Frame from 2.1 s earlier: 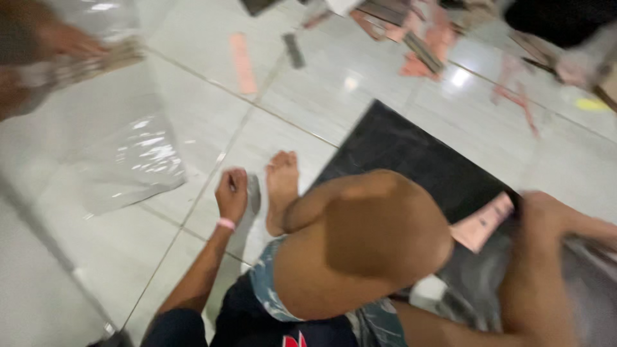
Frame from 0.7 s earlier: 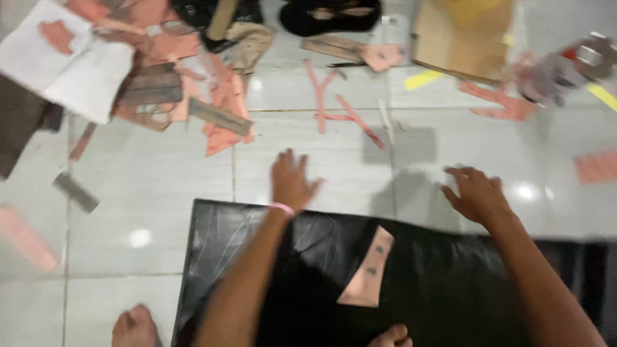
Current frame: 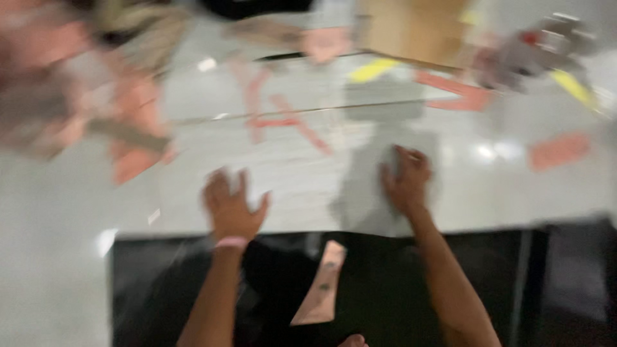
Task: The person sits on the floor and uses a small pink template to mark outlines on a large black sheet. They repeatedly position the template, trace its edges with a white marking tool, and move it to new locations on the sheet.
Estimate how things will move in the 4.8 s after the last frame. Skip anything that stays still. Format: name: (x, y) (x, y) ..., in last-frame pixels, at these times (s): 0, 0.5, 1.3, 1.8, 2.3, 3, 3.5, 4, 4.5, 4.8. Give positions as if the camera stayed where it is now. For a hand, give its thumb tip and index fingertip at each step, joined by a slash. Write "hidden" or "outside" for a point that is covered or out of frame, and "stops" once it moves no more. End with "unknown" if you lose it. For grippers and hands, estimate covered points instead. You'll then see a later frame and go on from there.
small pink template with rounded tip: (325, 44) (325, 44) (325, 44) (325, 44) (325, 44) (242, 219) (236, 251) (210, 255) (206, 253) (205, 253)
thin white marking tool: hidden (439, 112) hidden hidden hidden hidden hidden hidden hidden (277, 286)
pink forked pattern piece with red print: (458, 94) (430, 62) (382, 140) (382, 140) hidden hidden hidden hidden hidden hidden
left hand: (267, 196)/(242, 171) (260, 200)/(229, 180) (248, 187)/(219, 164) (234, 185)/(209, 161) unknown
right hand: (386, 170)/(399, 149) (395, 94)/(406, 73) (312, 90)/(312, 57) unknown

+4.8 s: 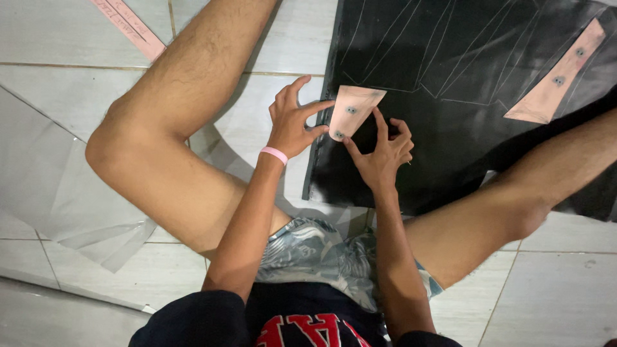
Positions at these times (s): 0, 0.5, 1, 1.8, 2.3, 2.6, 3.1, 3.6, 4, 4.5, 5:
thin white marking tool: (409, 162) (411, 162) (409, 161) hidden hidden hidden (380, 97) (332, 145) (343, 139) (341, 138) (357, 111)
left hand: (328, 133)/(333, 106) (329, 130)/(336, 107) (328, 126)/(335, 108) (345, 128)/(358, 107) (337, 136)/(354, 120) (329, 129)/(350, 106) (344, 117)/(349, 110) (332, 126)/(351, 109) (329, 134)/(350, 104) (328, 138)/(349, 93) (327, 133)/(346, 91)
right hand: (344, 143)/(376, 112) (345, 142)/(377, 112) (345, 142)/(376, 112) (406, 111)/(410, 100) (343, 129)/(334, 121) (353, 92)/(342, 80) (391, 120)/(382, 107) (353, 157)/(340, 147) (362, 148)/(352, 141) (363, 139)/(355, 136) (373, 115)/(365, 111)

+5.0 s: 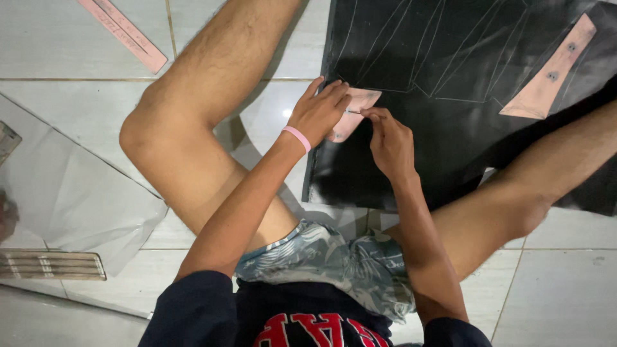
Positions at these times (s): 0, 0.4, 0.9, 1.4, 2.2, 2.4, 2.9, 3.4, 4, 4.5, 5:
small pink template with rounded tip: (351, 111) (343, 115) (383, 137) (373, 131) stops
thin white marking tool: (358, 113) (372, 115) hidden hidden hidden hidden hidden hidden (368, 159) (385, 139) (393, 117)
left hand: (328, 135)/(346, 95) (328, 124)/(332, 86) (368, 172)/(357, 159) (346, 128)/(357, 117) (348, 132)/(362, 123) (348, 144)/(360, 123) (364, 149)/(382, 128) (354, 145)/(382, 126) (357, 139)/(365, 140) stops
right hand: (373, 116)/(366, 112) (397, 121)/(385, 119) (378, 162)/(410, 136) (369, 159)/(395, 127) (368, 159)/(394, 127) (369, 159)/(395, 128) (385, 140)/(384, 129) (389, 136)/(378, 126) (385, 172)/(376, 162) (405, 148)/(398, 142) (408, 125)/(400, 122)

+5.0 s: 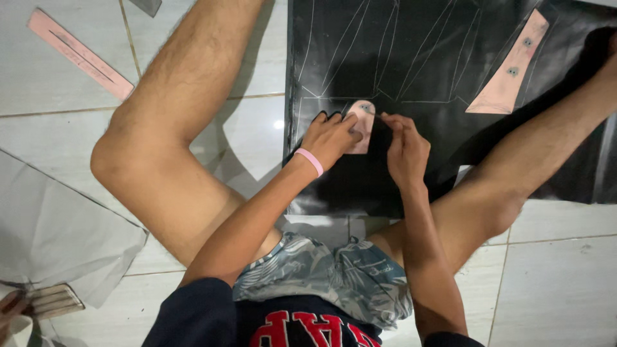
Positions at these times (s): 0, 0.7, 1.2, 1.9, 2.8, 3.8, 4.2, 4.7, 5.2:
small pink template with rounded tip: (358, 129) (331, 133) (383, 136) (387, 132) (386, 129) (381, 133) (384, 128) (390, 124) (389, 123)
thin white marking tool: (377, 115) (409, 115) hidden hidden hidden hidden (426, 111) (412, 122) (384, 155)
left hand: (344, 141)/(354, 140) (324, 139)/(338, 106) (378, 140)/(367, 109) (356, 138)/(369, 127) (364, 146)/(366, 127) (373, 147)/(389, 130) (388, 147)/(392, 134) (378, 136)/(388, 130) (371, 137)/(384, 128)
right hand: (392, 122)/(385, 119) (433, 129)/(424, 123) (381, 161)/(412, 133) (379, 159)/(408, 128) (380, 156)/(409, 128) (394, 121)/(391, 107) (442, 121)/(433, 115) (417, 149)/(410, 136) (402, 164)/(394, 156)

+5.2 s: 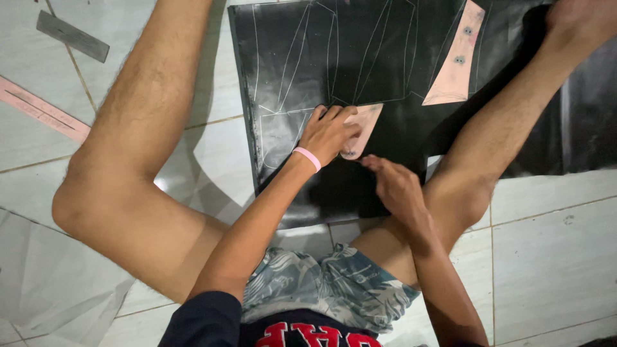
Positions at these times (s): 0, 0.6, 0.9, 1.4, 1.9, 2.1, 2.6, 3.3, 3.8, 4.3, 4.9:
small pink template with rounded tip: (360, 128) (359, 129) (360, 129) (333, 118) (404, 117) (383, 113) (379, 115) (385, 128) (367, 133) (360, 130) (359, 130)
large black sheet: (424, 97) (424, 97) (424, 97) (424, 97) (334, 113) (304, 114) (321, 104) (342, 100) (418, 95) stops
thin white marking tool: (358, 160) (366, 145) (367, 129) (417, 132) hidden hidden hidden hidden hidden hidden hidden
left hand: (345, 144)/(355, 133) (346, 152)/(356, 108) (344, 148)/(356, 107) (342, 127)/(327, 109) (356, 179)/(339, 139) (335, 157)/(328, 134) (334, 169)/(313, 143) (361, 142)/(356, 126) (337, 133)/(334, 114) (335, 131)/(347, 124) (335, 131)/(348, 125)
right hand: (376, 166)/(367, 160) (383, 146)/(374, 142) (385, 130)/(377, 126) (447, 142)/(435, 137) (370, 124)/(395, 102) (335, 118)/(362, 94) (362, 130)/(387, 105) (386, 147)/(403, 116) (366, 159)/(385, 127) (354, 155)/(380, 126) (354, 155)/(378, 126)

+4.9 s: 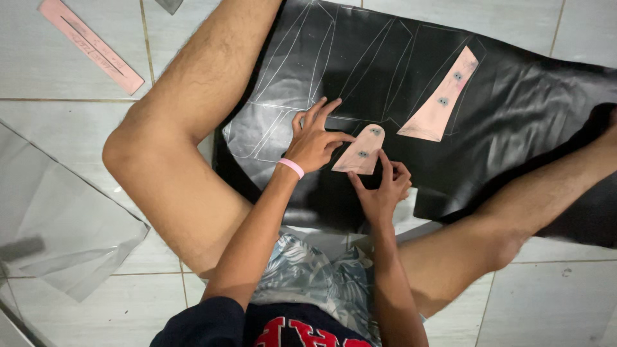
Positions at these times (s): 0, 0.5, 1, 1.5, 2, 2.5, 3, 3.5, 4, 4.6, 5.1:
small pink template with rounded tip: (362, 152) (360, 153) (362, 149) (362, 149) (362, 151) (364, 150) (364, 149) (365, 150) (366, 151) (369, 150) (339, 140)
large black sheet: (429, 132) (429, 132) (429, 132) (429, 132) (429, 132) (429, 132) (429, 132) (429, 132) (429, 132) (429, 132) (459, 128)
thin white marking tool: hidden hidden hidden hidden (386, 129) (358, 177) (383, 166) (376, 155) (388, 135) hidden hidden
left hand: (338, 148)/(352, 145) (341, 150)/(353, 145) (360, 163)/(362, 142) (345, 168)/(357, 150) (348, 169)/(367, 157) (354, 155)/(354, 159) (352, 160)/(354, 161) (352, 161)/(353, 163) (349, 161)/(351, 164) (365, 164)/(383, 162) (341, 137)/(323, 126)
right hand: (351, 175)/(381, 153) (351, 177)/(381, 153) (389, 165)/(401, 152) (358, 175)/(349, 166) (398, 143)/(388, 136) (376, 193)/(367, 182) (401, 175)/(395, 169) (394, 161)/(386, 156) (408, 140)/(401, 136) (431, 153)/(428, 150) (442, 148)/(475, 134)

